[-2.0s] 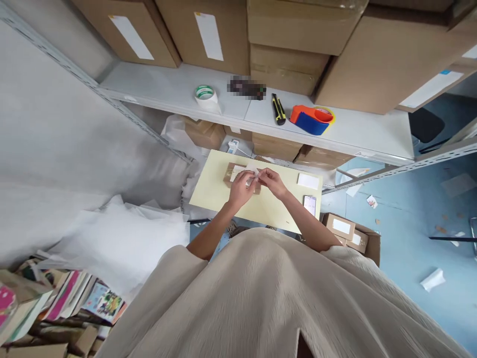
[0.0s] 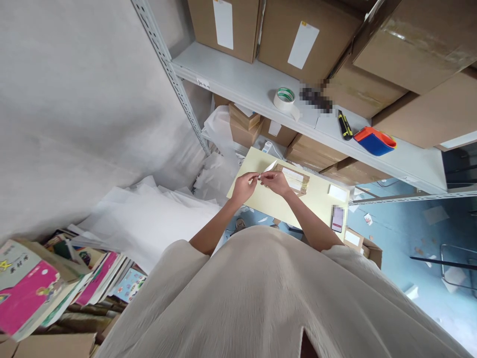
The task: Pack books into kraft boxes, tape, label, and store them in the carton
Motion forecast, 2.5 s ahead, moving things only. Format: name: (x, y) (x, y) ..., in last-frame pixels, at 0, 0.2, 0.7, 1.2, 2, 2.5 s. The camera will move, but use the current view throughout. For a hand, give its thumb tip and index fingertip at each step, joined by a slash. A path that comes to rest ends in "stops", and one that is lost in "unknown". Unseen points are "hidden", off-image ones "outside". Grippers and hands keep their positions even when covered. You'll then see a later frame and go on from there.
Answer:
white adhesive label: (268, 169) (269, 168) (268, 169) (247, 169) (236, 163) (211, 173)
left hand: (256, 178)/(261, 176) (256, 178)/(261, 177) (258, 178)/(261, 178) (234, 171)/(234, 174) (172, 174)/(173, 180) (201, 173)/(203, 177)
right hand: (258, 178)/(260, 180) (259, 180)/(260, 180) (260, 179)/(260, 181) (253, 173)/(256, 175) (238, 166)/(242, 167) (221, 173)/(219, 168)

